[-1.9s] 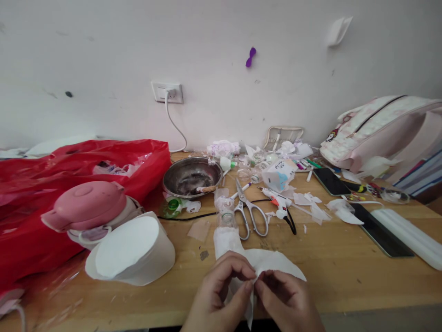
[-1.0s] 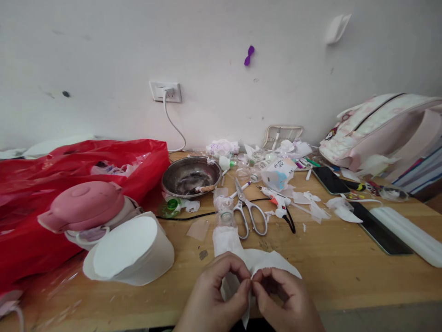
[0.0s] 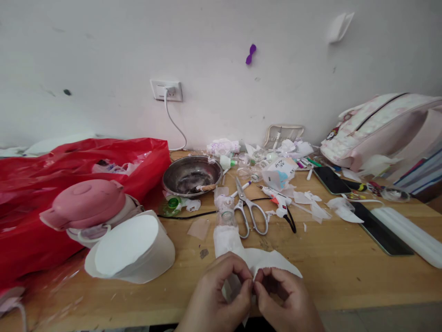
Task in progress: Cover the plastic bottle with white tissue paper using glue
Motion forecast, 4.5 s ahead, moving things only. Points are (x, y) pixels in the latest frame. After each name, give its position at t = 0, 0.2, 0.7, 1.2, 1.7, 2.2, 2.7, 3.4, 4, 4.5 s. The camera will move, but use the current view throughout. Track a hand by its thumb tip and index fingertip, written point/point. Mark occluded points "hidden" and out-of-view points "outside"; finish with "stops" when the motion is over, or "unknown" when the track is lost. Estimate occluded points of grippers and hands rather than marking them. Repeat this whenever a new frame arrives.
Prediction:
left hand: (245, 280)/(249, 287) (247, 280)/(250, 287) (248, 280)/(248, 288) (247, 279)/(249, 285) (247, 281)/(249, 287) (247, 282)/(249, 286) (245, 281)/(248, 285) (244, 280)/(246, 285) (234, 271)/(234, 275) (228, 260)/(226, 268)
right hand: (250, 283)/(249, 288) (250, 281)/(248, 287) (251, 283)/(247, 289) (250, 285)/(249, 291) (250, 287)/(249, 292) (251, 286)/(249, 292) (250, 285)/(250, 291) (253, 281)/(254, 288) (285, 272)/(290, 280) (303, 262)/(301, 262)

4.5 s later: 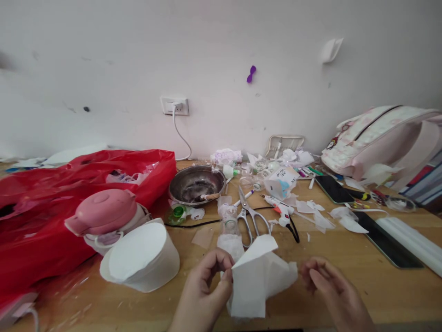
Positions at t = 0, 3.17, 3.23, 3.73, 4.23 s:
thin white tissue sheet: (261, 275) (288, 272) (291, 272) (321, 283) (357, 295)
white tissue piece with torn edge: hidden (210, 306) (209, 306) (319, 299) (292, 219)
left hand: (232, 266)/(230, 275) (211, 311)/(215, 283) (207, 310)/(216, 290) (324, 280)/(326, 280) (279, 219)/(274, 203)
right hand: (306, 270)/(304, 271) (287, 260)/(286, 255) (289, 260)/(289, 256) unknown

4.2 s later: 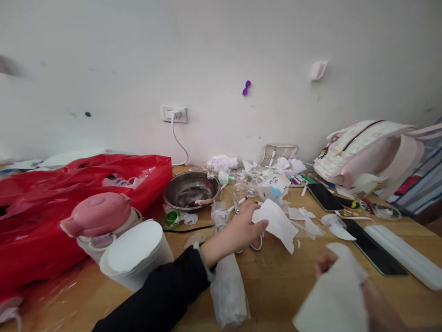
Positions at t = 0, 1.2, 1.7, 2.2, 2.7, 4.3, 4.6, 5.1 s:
plastic bottle covered with tissue: (227, 284) (227, 284) (227, 284) (227, 284) (227, 284) (222, 273) stops
thin white tissue sheet: (335, 297) (232, 287) (228, 246) (221, 255) (223, 246) (219, 241) (219, 245) (223, 259)
left hand: (267, 224)/(263, 209) (202, 287)/(196, 285) (204, 228)/(193, 225) (210, 236)/(207, 236) (204, 238)/(212, 218) (226, 244)/(214, 224) (225, 249)/(215, 225) (219, 262)/(226, 234)
right hand: (326, 272)/(317, 268) (250, 249)/(247, 250) (247, 229)/(242, 218) (236, 236)/(230, 235) (240, 235)/(232, 233) (222, 240)/(226, 224) (233, 239)/(229, 221) (244, 233)/(232, 224)

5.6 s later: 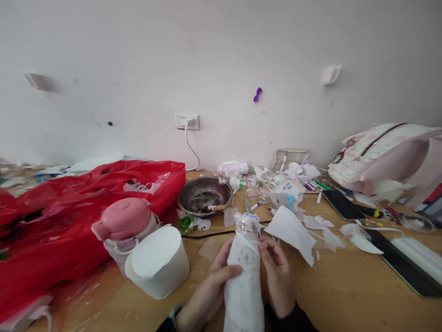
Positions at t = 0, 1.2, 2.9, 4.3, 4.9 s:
plastic bottle covered with tissue: (244, 281) (242, 283) (240, 286) (235, 299) (235, 306)
thin white tissue sheet: (244, 267) (244, 270) (240, 273) (236, 306) (236, 308)
left hand: (240, 269)/(239, 239) (238, 263)/(241, 244) (237, 260)/(240, 242) (236, 256)/(246, 259) (241, 250)/(247, 251)
right hand: (261, 244)/(258, 246) (261, 241)/(263, 240) (253, 243)/(243, 244) (234, 257)/(239, 237) (238, 256)/(245, 232)

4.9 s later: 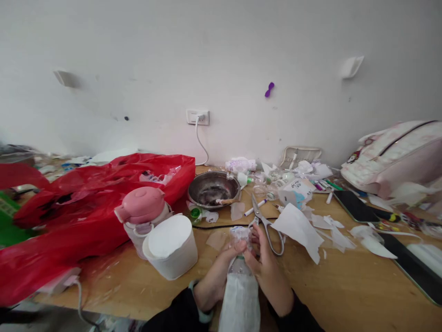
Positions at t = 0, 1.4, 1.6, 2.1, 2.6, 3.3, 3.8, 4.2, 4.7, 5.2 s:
plastic bottle covered with tissue: (240, 290) (246, 256) (246, 245) (247, 240) (244, 258) (244, 255) stops
thin white tissue sheet: (240, 293) (246, 253) (246, 243) (247, 239) (244, 253) (244, 250) stops
wooden-handled glue brush: (224, 201) (223, 199) (221, 186) (230, 187) (239, 179) (242, 174) (241, 174) (238, 175) hidden hidden
left hand: (248, 241)/(253, 243) (245, 218)/(253, 231) (244, 218)/(252, 231) (241, 214)/(252, 230) (239, 214)/(249, 231) stops
right hand: (244, 247)/(251, 225) (221, 196)/(235, 203) (225, 186)/(232, 192) (234, 183)/(239, 190) (241, 180)/(244, 177) (246, 171)/(252, 173) (243, 174)/(247, 172) (239, 172)/(242, 170) unknown

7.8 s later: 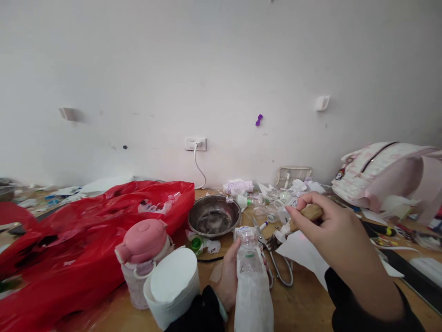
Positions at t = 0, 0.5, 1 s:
wooden-handled glue brush: (296, 222) (263, 239) (259, 240)
left hand: (241, 237)/(258, 251) (248, 237)/(259, 241) unknown
right hand: (288, 208)/(299, 215) (260, 222)/(268, 231) (255, 224)/(263, 229)

